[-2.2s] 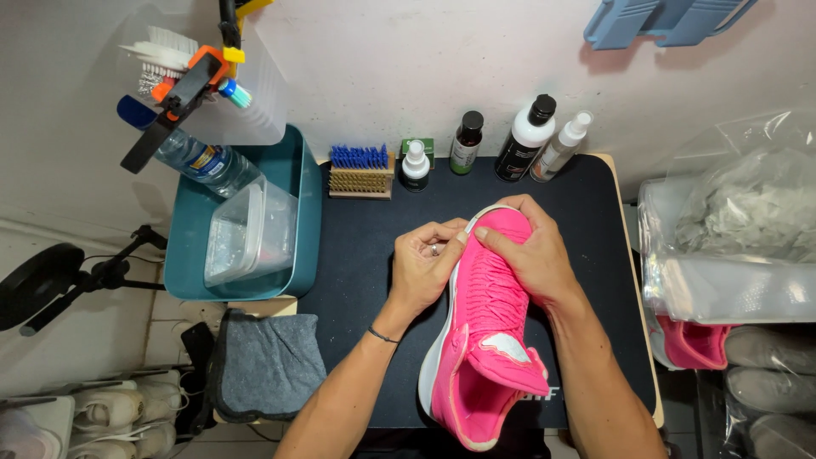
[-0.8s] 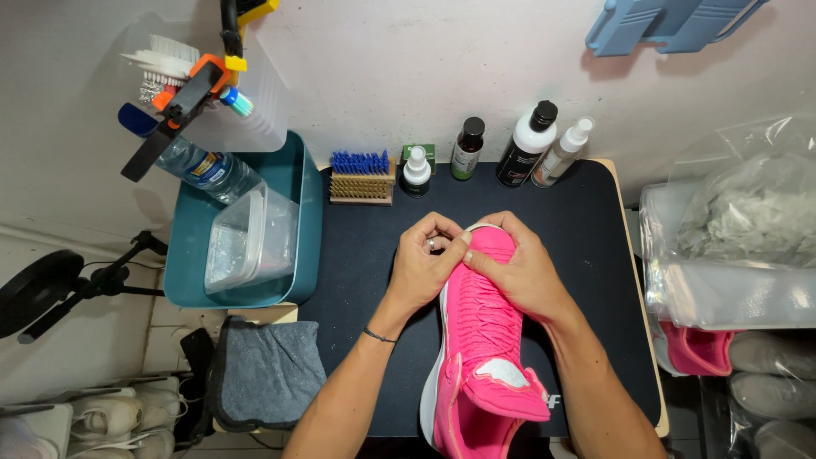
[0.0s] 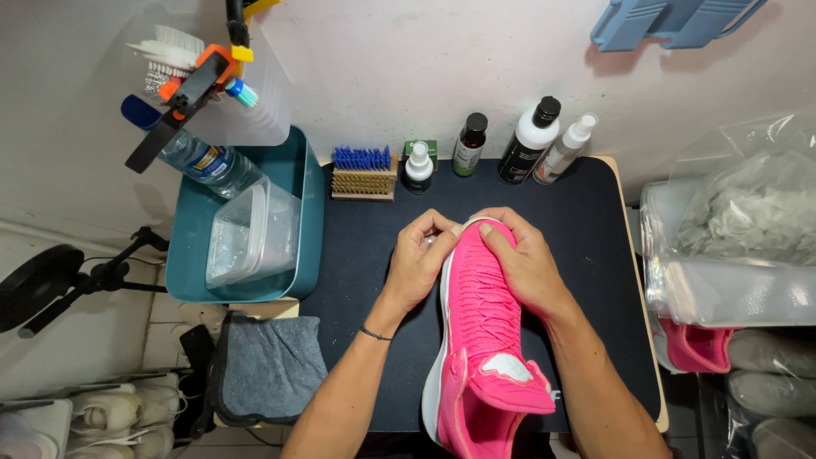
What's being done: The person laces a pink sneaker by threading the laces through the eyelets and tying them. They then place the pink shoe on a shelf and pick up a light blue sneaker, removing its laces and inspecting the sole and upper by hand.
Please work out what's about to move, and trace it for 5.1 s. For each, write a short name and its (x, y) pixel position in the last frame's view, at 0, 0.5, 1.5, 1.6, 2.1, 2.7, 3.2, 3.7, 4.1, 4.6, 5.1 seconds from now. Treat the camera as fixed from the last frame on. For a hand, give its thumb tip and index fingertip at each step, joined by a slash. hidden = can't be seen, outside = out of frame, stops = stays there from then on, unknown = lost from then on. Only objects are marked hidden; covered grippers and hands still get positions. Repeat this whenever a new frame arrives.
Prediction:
pink sneaker: (487, 335) (505, 331) (657, 320) (753, 344) outside outside outside outside outside outside outside
pink sneaker: (695, 347) (695, 347) (695, 347) (695, 347) (756, 316) (681, 320) (681, 329) (687, 330) (689, 330) (694, 331) (708, 335)
left hand: (459, 226)/(462, 232) (456, 226)/(457, 243) (515, 224)/(526, 238) (562, 230)/(571, 256) outside (681, 384)/(678, 359) (669, 375)/(665, 365) (670, 379)/(670, 366) (670, 377)/(669, 366) (676, 378)/(669, 365) (681, 380)/(672, 365)
right hand: (485, 223)/(471, 217) (494, 229)/(491, 202) (589, 390)/(672, 327) (662, 391)/(762, 332) outside (805, 405)/outside (778, 371)/outside (749, 357)/(813, 357) (745, 349)/(797, 350) (760, 361)/(809, 338) (711, 376)/(749, 333)

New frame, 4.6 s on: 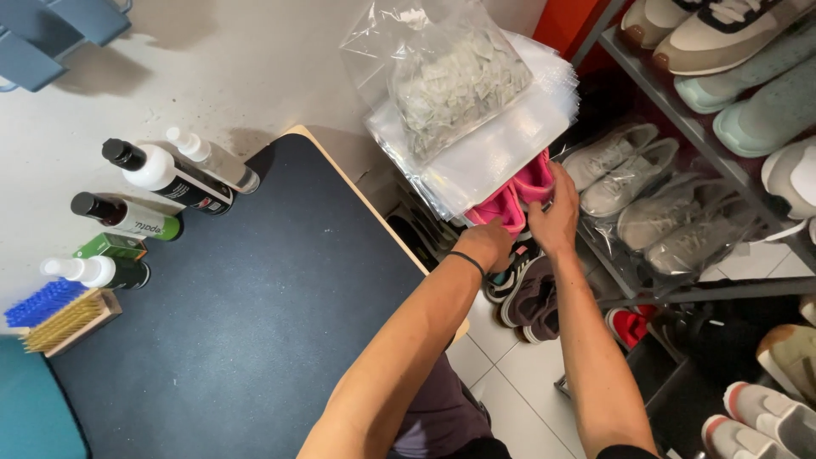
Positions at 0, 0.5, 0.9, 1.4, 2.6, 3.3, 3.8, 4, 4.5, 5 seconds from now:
pink sneaker: (534, 179) (536, 175) (537, 175) (424, 304) stops
pink sneaker: (496, 210) (499, 209) (496, 204) (414, 311) stops
light blue sneaker: (768, 110) (768, 110) (768, 110) (768, 110) (641, 176) outside outside outside outside outside
light blue shoelace: hidden hidden hidden hidden hidden (312, 426) (275, 431) (236, 436) (229, 454) (247, 452)
left hand: (499, 262)/(497, 251) (502, 261)/(497, 250) (509, 243)/(506, 233) (543, 218)/(557, 191) (571, 238)/(539, 137) (182, 310)/(266, 296) (170, 347)/(199, 347) (144, 349)/(165, 340) (123, 332)/(149, 309) (145, 328)/(153, 314)
right hand: (537, 205)/(550, 164) (520, 241)/(522, 186) (523, 240)/(513, 202) (627, 166)/(635, 148) (576, 162)/(585, 125) (279, 307)/(255, 276) (218, 333)/(207, 319) (199, 332)/(187, 316) (200, 349)/(184, 332) (213, 326)/(201, 322)

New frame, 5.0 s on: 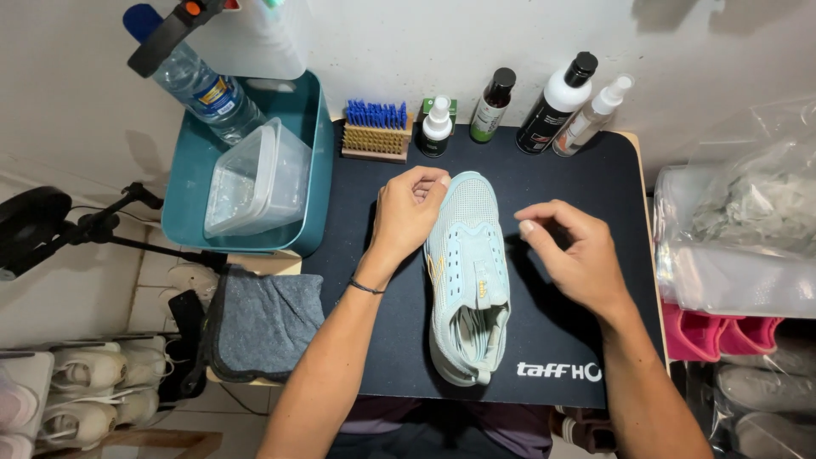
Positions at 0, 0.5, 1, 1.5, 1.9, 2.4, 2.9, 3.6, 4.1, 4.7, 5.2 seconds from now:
light blue sneaker: (468, 274) (463, 263) (461, 261) (461, 264) (460, 265) (464, 263) (467, 258) (469, 245) (451, 248) (473, 248) (472, 251)
light blue shoelace: (474, 334) (472, 330) (469, 324) (465, 318) (536, 254) (557, 159) stops
left hand: (445, 181)/(446, 175) (448, 172)/(442, 172) (445, 174)/(442, 176) (444, 174)/(441, 177) (441, 174)/(440, 175) (440, 171)/(443, 170) (437, 169)/(443, 170) (465, 173)/(464, 170) (460, 179)/(476, 172) (458, 174)/(456, 153) (456, 167)/(448, 158)
right hand: (525, 224)/(517, 214) (480, 335)/(479, 322) (467, 311)/(493, 333) (461, 338)/(480, 336) (555, 250)/(580, 246) (523, 198)/(526, 199) (490, 199)/(486, 198) (503, 175)/(506, 187) (504, 182)/(492, 162) (510, 175)/(482, 156) (508, 172)/(493, 177)

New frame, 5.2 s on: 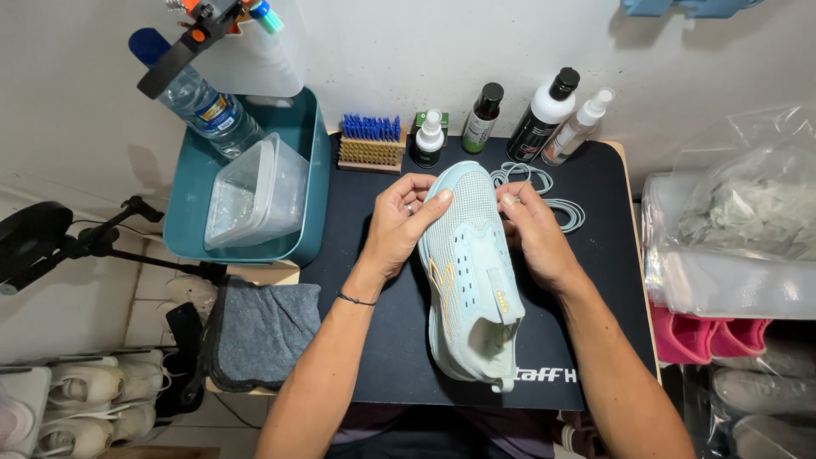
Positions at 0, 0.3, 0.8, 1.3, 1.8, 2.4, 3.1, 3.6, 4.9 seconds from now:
light blue sneaker: (469, 274) (473, 273) (501, 259) (496, 214) (500, 186) (517, 173) (536, 157) (531, 152) (497, 177)
left hand: (455, 192)/(448, 182) (437, 183)/(432, 183) (465, 183)/(484, 157) (518, 143)/(497, 54) (528, 183)/(493, 36) (539, 218)/(510, 59) (538, 168)/outside (537, 157)/outside (482, 108)/(476, 55)
right hand: (506, 195)/(492, 199) (486, 248)/(463, 198) (506, 208)/(493, 172) (564, 126)/(553, 74) (505, 199)/(516, 78) (521, 210)/(526, 72) unknown

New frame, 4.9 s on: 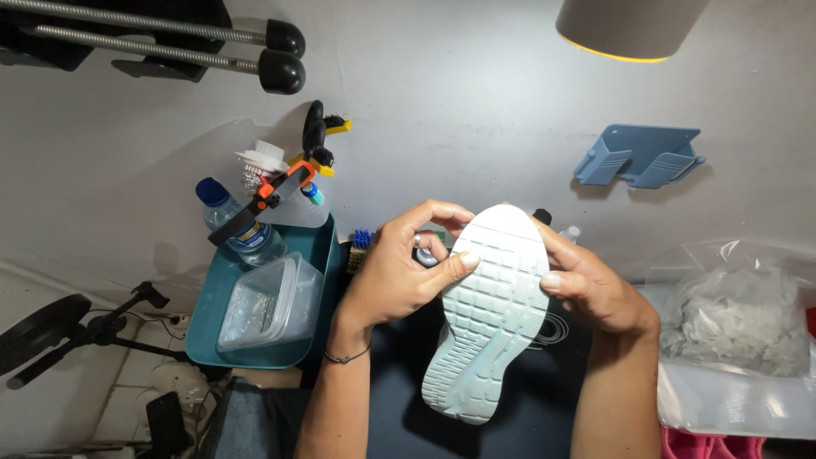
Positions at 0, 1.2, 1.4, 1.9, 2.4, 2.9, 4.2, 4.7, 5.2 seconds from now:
light blue sneaker: (488, 310) (497, 315) (498, 316) (499, 298) (485, 294) (487, 297) (470, 319) (470, 322) (471, 329)
left hand: (475, 259)/(470, 219) (497, 245)/(481, 229) (501, 244)/(484, 233) (477, 232)/(493, 186) (462, 214)/(488, 183) (474, 228)/(479, 178) (502, 279)/(490, 186) (508, 279)/(496, 198) (505, 286)/(490, 234)
right hand: (542, 279)/(507, 203) (526, 286)/(494, 221) (527, 286)/(495, 224) (546, 236)/(520, 188) (520, 232)/(509, 184) (520, 223)/(514, 172) (499, 300)/(497, 199) (505, 317)/(496, 211) (500, 340)/(477, 224)

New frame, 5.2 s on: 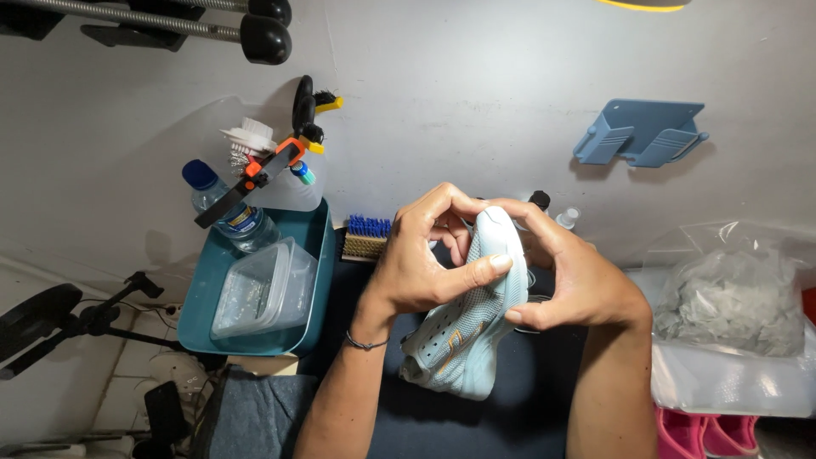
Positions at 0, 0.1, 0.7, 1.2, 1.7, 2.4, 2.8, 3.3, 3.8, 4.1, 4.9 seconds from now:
light blue sneaker: (468, 312) (468, 312) (482, 305) (491, 312) (497, 317) (484, 323) (476, 325) (489, 327) (494, 325) (494, 322) (463, 325)
left hand: (502, 267)/(487, 215) (504, 270)/(486, 217) (512, 290)/(507, 236) (505, 304)/(507, 229) (513, 306)/(509, 268) (491, 291)/(489, 258) (501, 291)/(498, 259) (475, 320)/(495, 254) (488, 302)/(502, 254) (508, 258)/(500, 238) (482, 213)/(511, 234)
right hand: (497, 322)/(474, 205) (505, 318)/(479, 203) (516, 333)/(480, 224) (524, 351)/(484, 234) (560, 306)/(522, 246) (537, 261)/(512, 223) (536, 245)/(506, 225) (539, 235)/(502, 217) (549, 242)/(509, 221) (517, 258)/(533, 226) (510, 300)/(502, 199)

